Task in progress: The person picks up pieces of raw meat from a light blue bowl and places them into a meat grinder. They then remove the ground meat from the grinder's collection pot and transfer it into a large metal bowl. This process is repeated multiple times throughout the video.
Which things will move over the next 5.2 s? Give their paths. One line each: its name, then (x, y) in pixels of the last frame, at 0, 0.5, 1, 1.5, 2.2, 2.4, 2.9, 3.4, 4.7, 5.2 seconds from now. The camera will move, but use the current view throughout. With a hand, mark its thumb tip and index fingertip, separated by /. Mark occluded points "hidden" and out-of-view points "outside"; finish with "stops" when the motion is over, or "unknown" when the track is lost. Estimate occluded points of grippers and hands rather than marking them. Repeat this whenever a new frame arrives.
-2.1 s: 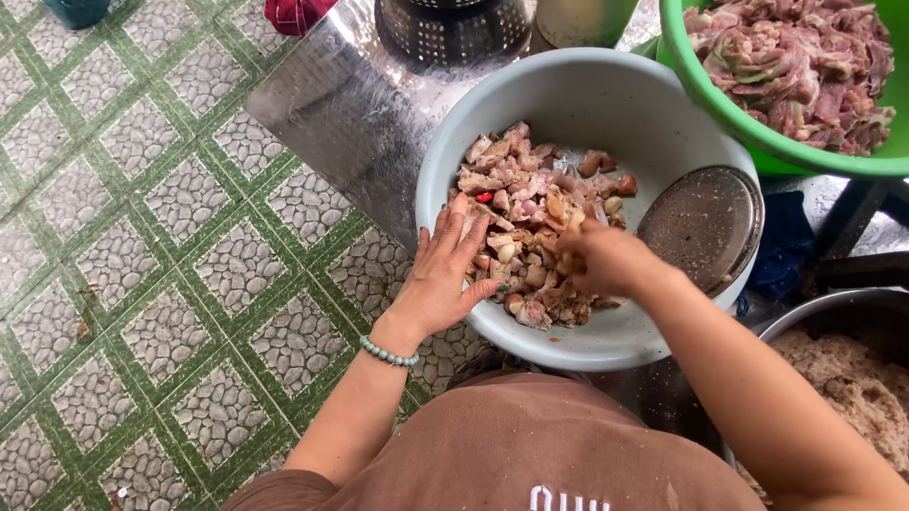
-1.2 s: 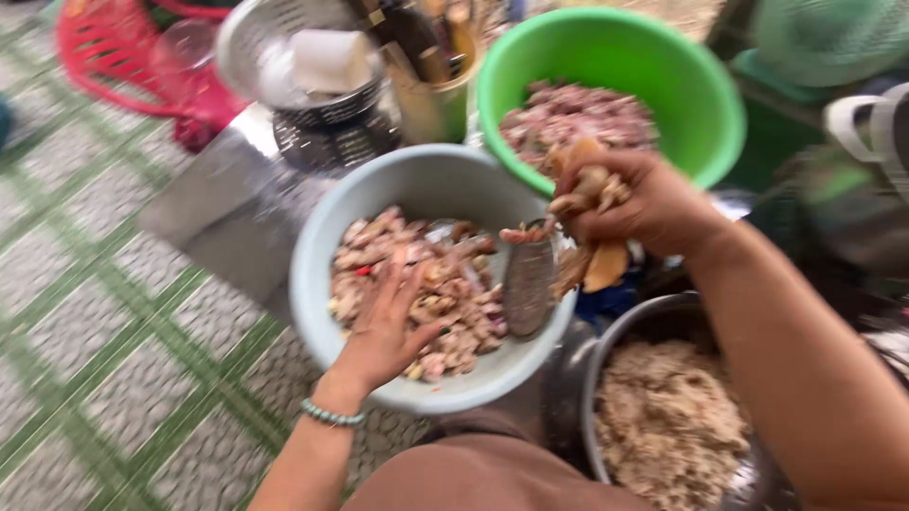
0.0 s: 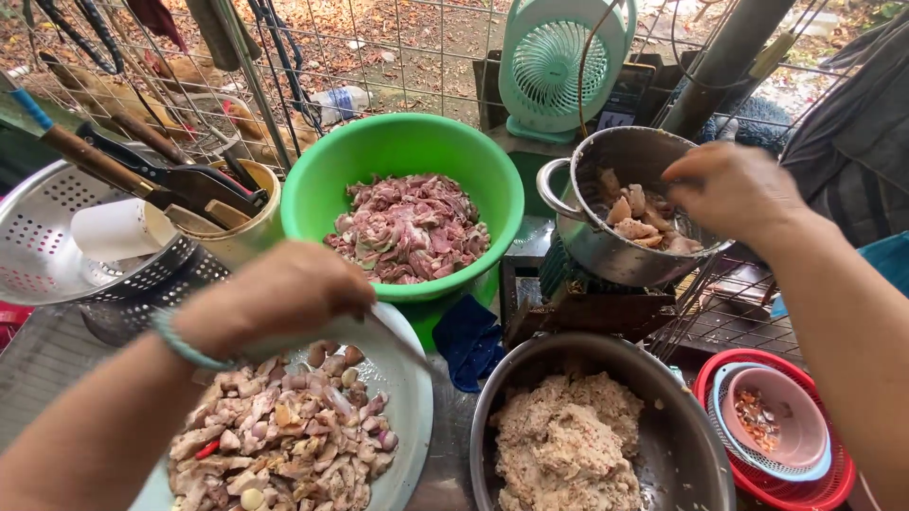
round metal lid: (320, 331) (730, 126) (655, 198) (645, 190) (615, 186) (607, 177) (641, 211) (659, 219) (668, 180) (658, 206)
left hand: (349, 310)/(360, 313) (655, 135)/(667, 120) (607, 251)/(621, 236) (603, 249)/(607, 239) (601, 252)/(593, 248) (605, 245)/(598, 237) (531, 173)/(535, 171) (587, 210)/(595, 210) (558, 174)/(559, 176) (450, 219)/(458, 222)
right hand: (684, 173)/(679, 161) (840, 130)/(832, 138) (816, 186)/(813, 187) (659, 169)/(659, 135) (746, 149)/(741, 155) (632, 399)/(629, 387) (669, 259)/(657, 167) (690, 277)/(652, 193) (667, 253)/(625, 175) (673, 250)/(630, 174)

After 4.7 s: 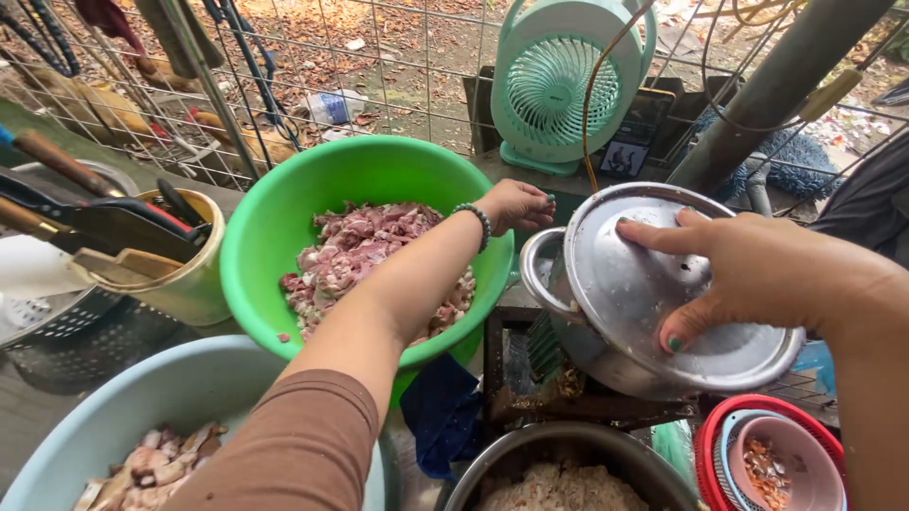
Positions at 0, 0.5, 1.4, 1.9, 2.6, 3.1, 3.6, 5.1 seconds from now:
round metal lid: (682, 284) (656, 323) hidden hidden (613, 311) (712, 303) (749, 280) hidden
handful of raw meat chunks: hidden hidden (225, 495) (250, 470) outside outside outside hidden
left hand: (550, 200)/(551, 202) (404, 269)/(416, 269) outside outside (98, 476)/(46, 461) (680, 409)/(708, 377) (732, 347)/(753, 315) outside
right hand: (672, 343)/(625, 228) (680, 326)/(631, 221) outside/(205, 481) (237, 488)/(250, 447) (405, 460)/(338, 463) outside/(825, 496) outside outside

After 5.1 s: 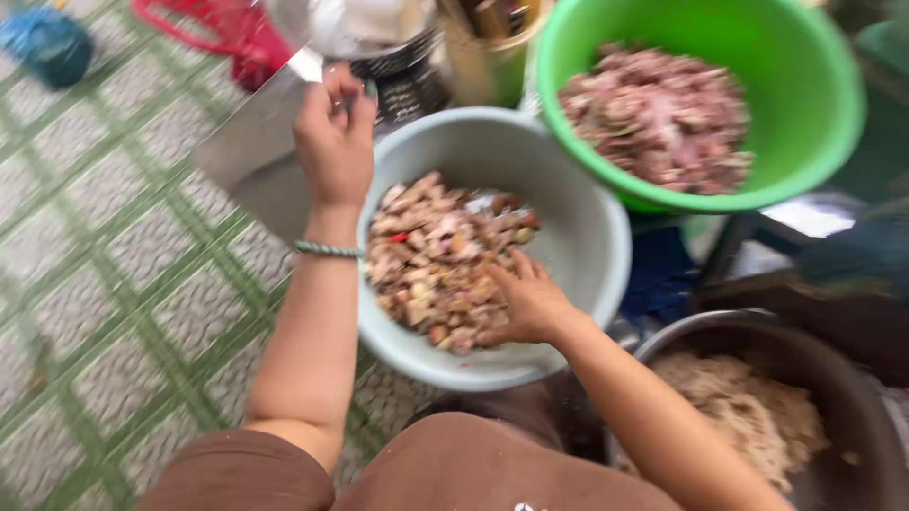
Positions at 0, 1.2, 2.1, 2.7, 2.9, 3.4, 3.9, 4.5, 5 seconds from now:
handful of raw meat chunks: hidden (521, 297) (560, 254) (631, 281) (715, 320) outside outside hidden hidden
left hand: (372, 94)/(360, 83) (364, 231)/(347, 210) (397, 204)/(370, 178) (684, 180)/(685, 148) (802, 171)/(824, 139) outside outside outside outside
right hand: (491, 344)/(485, 266) (510, 316)/(515, 283) (587, 232)/(558, 216) (678, 268)/(646, 241) (763, 307)/(729, 265) outside outside outside (901, 430)/(886, 426)

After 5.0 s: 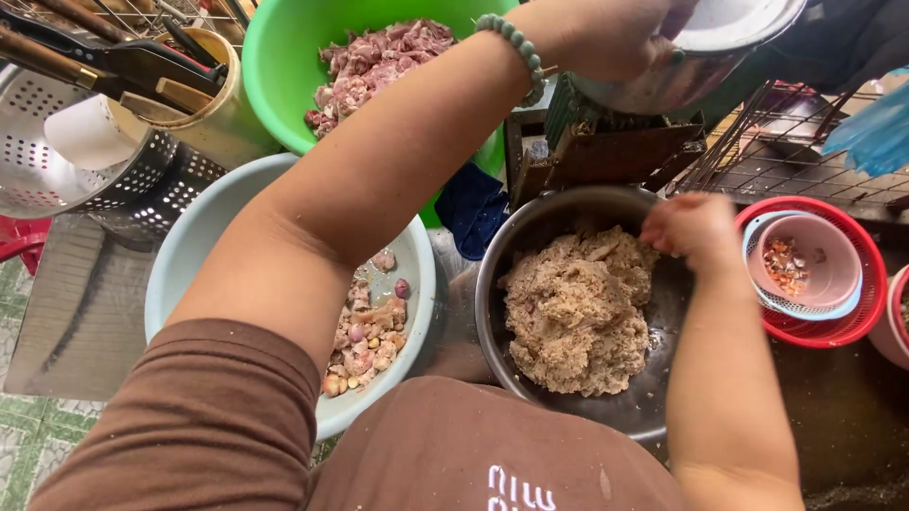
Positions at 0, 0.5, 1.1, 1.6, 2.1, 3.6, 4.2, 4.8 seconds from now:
round metal lid: (727, 18) outside outside outside hidden hidden hidden outside
handful of raw meat chunks: hidden hidden hidden hidden hidden (337, 291) (333, 309) (380, 279)
left hand: (668, 50)/(674, 24) (673, 53)/(677, 18) (674, 12)/outside (624, 54)/(619, 15) unknown
right hand: (658, 216)/(651, 219) (615, 252)/(608, 240) outside (817, 89)/(797, 109) (376, 309)/(364, 261) (330, 279)/(321, 276) (318, 281)/(291, 298) (377, 237)/(350, 246)

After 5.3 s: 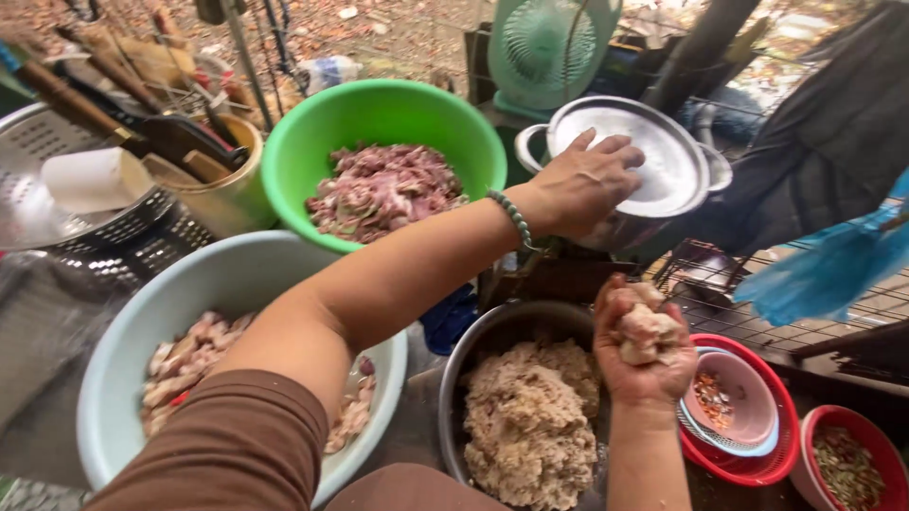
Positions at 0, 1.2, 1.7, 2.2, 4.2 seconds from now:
round metal lid: (628, 156) (640, 152) (636, 162) (645, 164) (583, 86)
left hand: (608, 213)/(630, 189) (605, 196)/(612, 184) (604, 209)/(605, 196) (612, 164)/(603, 146) (23, 418)/(14, 416)
right hand: (671, 303)/(647, 285) (797, 208)/(770, 182) (770, 165)/(762, 164) (689, 144)/(709, 127) (645, 80)/(644, 78)

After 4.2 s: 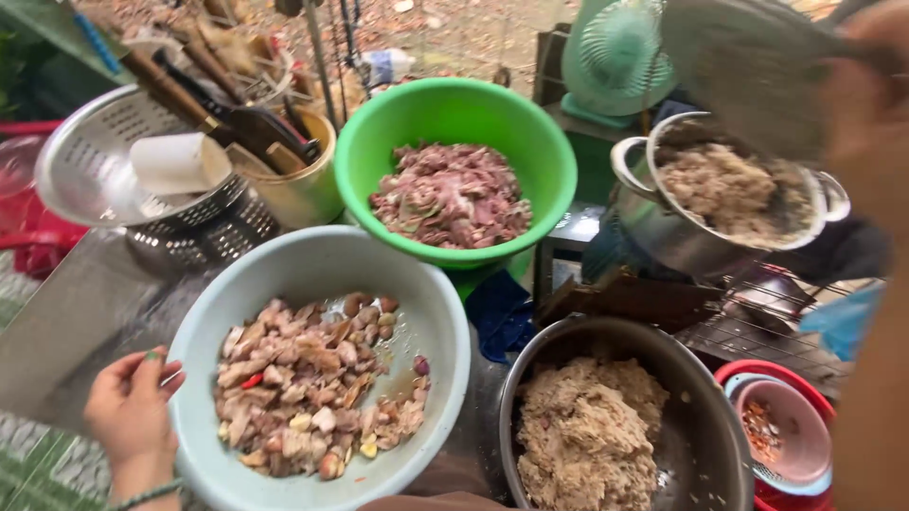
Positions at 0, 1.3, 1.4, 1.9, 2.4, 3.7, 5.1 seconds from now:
round metal lid: (748, 78) (435, 361) stops
two-handled metal grinder pot: (724, 199) (705, 182) (713, 181) (745, 315) (773, 327) (783, 318) (773, 309)
left hand: (161, 346)/(154, 344) (638, 114)/(609, 135) (641, 116)/(614, 140) (679, 295)/(650, 304) (679, 299)/(649, 314) (686, 285)/(650, 301) (673, 279)/(638, 292)
right hand: (800, 76)/(799, 74) (798, 116)/(808, 149) (811, 113)/(808, 150) outside/(866, 317) (767, 320)/(767, 307) (759, 349)/(761, 346) (765, 350)/(760, 336)

